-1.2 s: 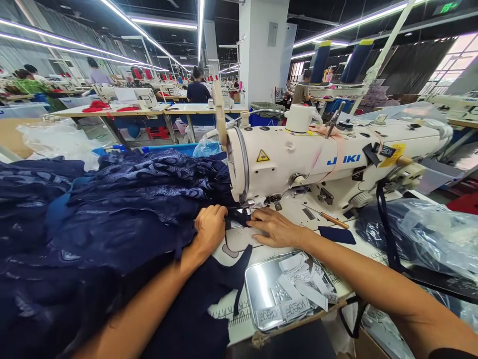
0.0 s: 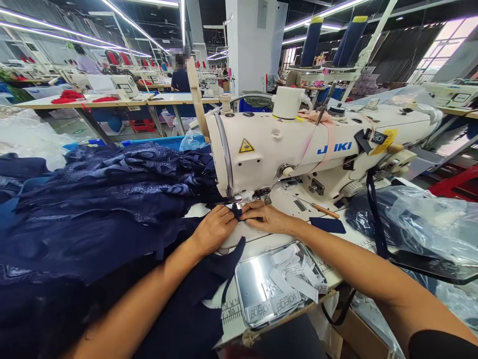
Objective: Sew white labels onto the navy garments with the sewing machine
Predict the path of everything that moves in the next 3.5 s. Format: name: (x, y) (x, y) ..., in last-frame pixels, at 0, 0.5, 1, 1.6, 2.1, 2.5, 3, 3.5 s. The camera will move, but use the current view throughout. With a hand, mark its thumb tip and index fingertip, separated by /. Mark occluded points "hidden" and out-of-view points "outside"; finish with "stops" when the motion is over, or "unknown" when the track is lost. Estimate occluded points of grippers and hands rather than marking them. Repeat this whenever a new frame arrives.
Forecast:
navy garment: (168, 217) (170, 212) (176, 210) (173, 211) (174, 206) (180, 201) (176, 203) (172, 208)
left hand: (236, 223)/(234, 227) (226, 225)/(236, 224) (225, 224)/(237, 222) (226, 216)/(234, 213) (222, 216)/(223, 207) (223, 214)/(227, 206) stops
right hand: (246, 221)/(240, 223) (246, 224)/(239, 223) (246, 226)/(239, 221) (244, 230)/(239, 212) (243, 227)/(244, 211) (260, 221)/(251, 217) (255, 220)/(252, 223) (251, 221)/(249, 224)

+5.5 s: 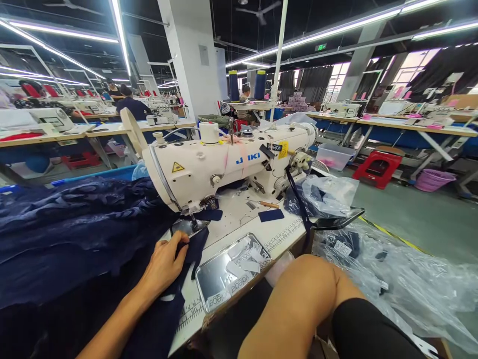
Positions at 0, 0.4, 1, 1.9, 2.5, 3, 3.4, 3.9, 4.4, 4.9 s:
navy garment: (153, 299) (143, 328) (140, 311) (166, 250) (133, 296) (127, 308) (110, 332) (119, 279) (129, 275) (135, 272)
white label: hidden hidden hidden (261, 258) (237, 243) (215, 274) (191, 286) (196, 267) (188, 250) (186, 244)
left hand: (186, 245)/(187, 246) (184, 247)/(184, 244) (174, 241)/(171, 243) (190, 224)/(189, 234) (195, 246)/(197, 244) (193, 252)/(202, 249) (188, 248)/(177, 254) (183, 238)/(181, 243) (191, 243)/(189, 252) (192, 241)/(191, 245)

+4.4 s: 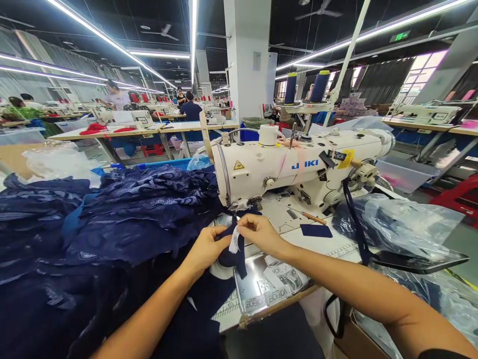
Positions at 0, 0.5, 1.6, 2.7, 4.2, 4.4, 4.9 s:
navy garment: (194, 249) (197, 248) (202, 236) (194, 247) (192, 253) (192, 241) (193, 243)
small navy fabric tab: hidden hidden hidden (243, 216) (240, 223) (238, 233) (239, 225)
left hand: (241, 235)/(237, 243) (241, 233)/(237, 237) (241, 228)/(239, 237) (234, 233)/(234, 239) (238, 235)/(237, 240) (232, 245)/(232, 247) (236, 236)/(240, 239)
right hand: (237, 228)/(238, 231) (238, 227)/(239, 226) (270, 190)/(265, 188) (247, 227)/(249, 231) (248, 235)/(242, 237) (248, 238)/(242, 236) (250, 226)/(240, 225)

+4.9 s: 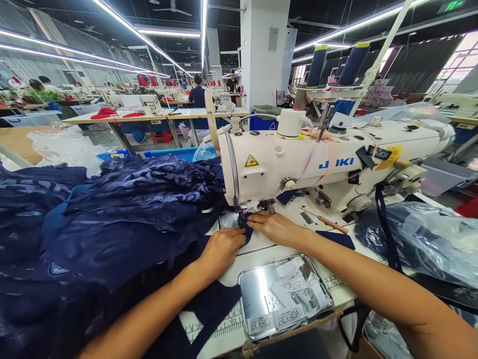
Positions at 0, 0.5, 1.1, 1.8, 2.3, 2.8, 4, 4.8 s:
navy garment: (194, 244) (195, 244) (196, 242) (186, 217) (188, 217) (188, 217) (185, 210) (183, 213)
small navy fabric tab: (246, 227) (246, 225) (248, 223) (242, 221) (242, 220) (242, 221) (242, 217) (248, 220)
left hand: (242, 241)/(247, 244) (242, 237)/(248, 240) (243, 232)/(247, 234) (216, 230)/(228, 228) (236, 229)/(239, 226) (234, 232)/(242, 232) (230, 224)/(240, 220) (230, 223)/(236, 213)
right hand: (258, 228)/(247, 226) (258, 225)/(245, 223) (257, 221)/(245, 220) (253, 235)/(247, 226) (251, 233)/(242, 229) (252, 232)/(244, 231) (249, 235)/(244, 219) (266, 231)/(260, 231)

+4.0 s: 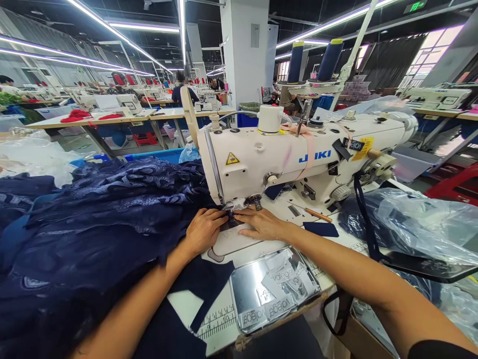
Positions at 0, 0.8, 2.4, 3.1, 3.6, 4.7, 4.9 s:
navy garment: (179, 304) (179, 304) (179, 304) (160, 354) (186, 315) (188, 263) (184, 261)
white label: hidden hidden hidden hidden hidden (272, 275) (276, 257)
small navy fabric tab: (231, 216) (237, 219) (239, 217) (243, 214) stops
left hand: (219, 224)/(229, 219) (219, 223)/(225, 213) (223, 226)/(222, 230) (189, 272)/(190, 285) (194, 249)/(199, 258) (237, 233)/(240, 237) (225, 236)/(232, 241)
right hand: (239, 234)/(233, 218) (255, 228)/(250, 228) (249, 220)/(248, 218) (254, 225)/(252, 222) (283, 247)/(286, 252) (272, 266)/(271, 268) (267, 254)/(269, 259)

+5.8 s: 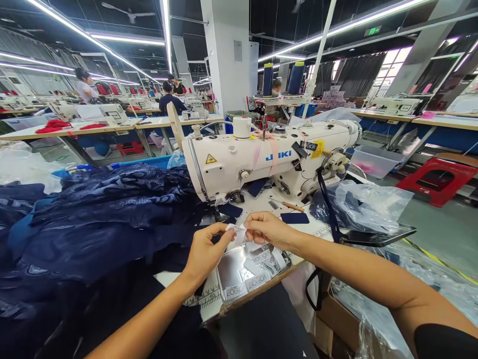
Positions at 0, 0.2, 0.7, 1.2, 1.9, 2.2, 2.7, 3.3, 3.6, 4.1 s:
navy garment: (161, 259) (161, 259) (161, 259) (173, 260) (167, 257) (163, 268) (162, 267) (162, 268) (164, 266) (169, 241)
white label: (237, 234) (235, 233) (230, 229) (253, 212) (244, 233) (216, 259) (218, 248) (210, 235) (210, 235) (180, 211)
left hand: (235, 230)/(238, 238) (233, 227)/(235, 237) (229, 225)/(231, 232) (212, 225)/(209, 231) (211, 224)/(208, 225) (211, 229)/(211, 226) (219, 228)/(218, 233) (218, 231)/(217, 237) (219, 232)/(219, 235) (184, 218)/(184, 216)
right hand: (242, 226)/(249, 231) (241, 229)/(247, 234) (238, 231)/(237, 227) (259, 210)/(263, 213) (247, 226)/(247, 228) (221, 246)/(219, 251) (224, 238)/(225, 241) (217, 226)/(218, 225) (217, 227)/(220, 227) (255, 194)/(249, 195)

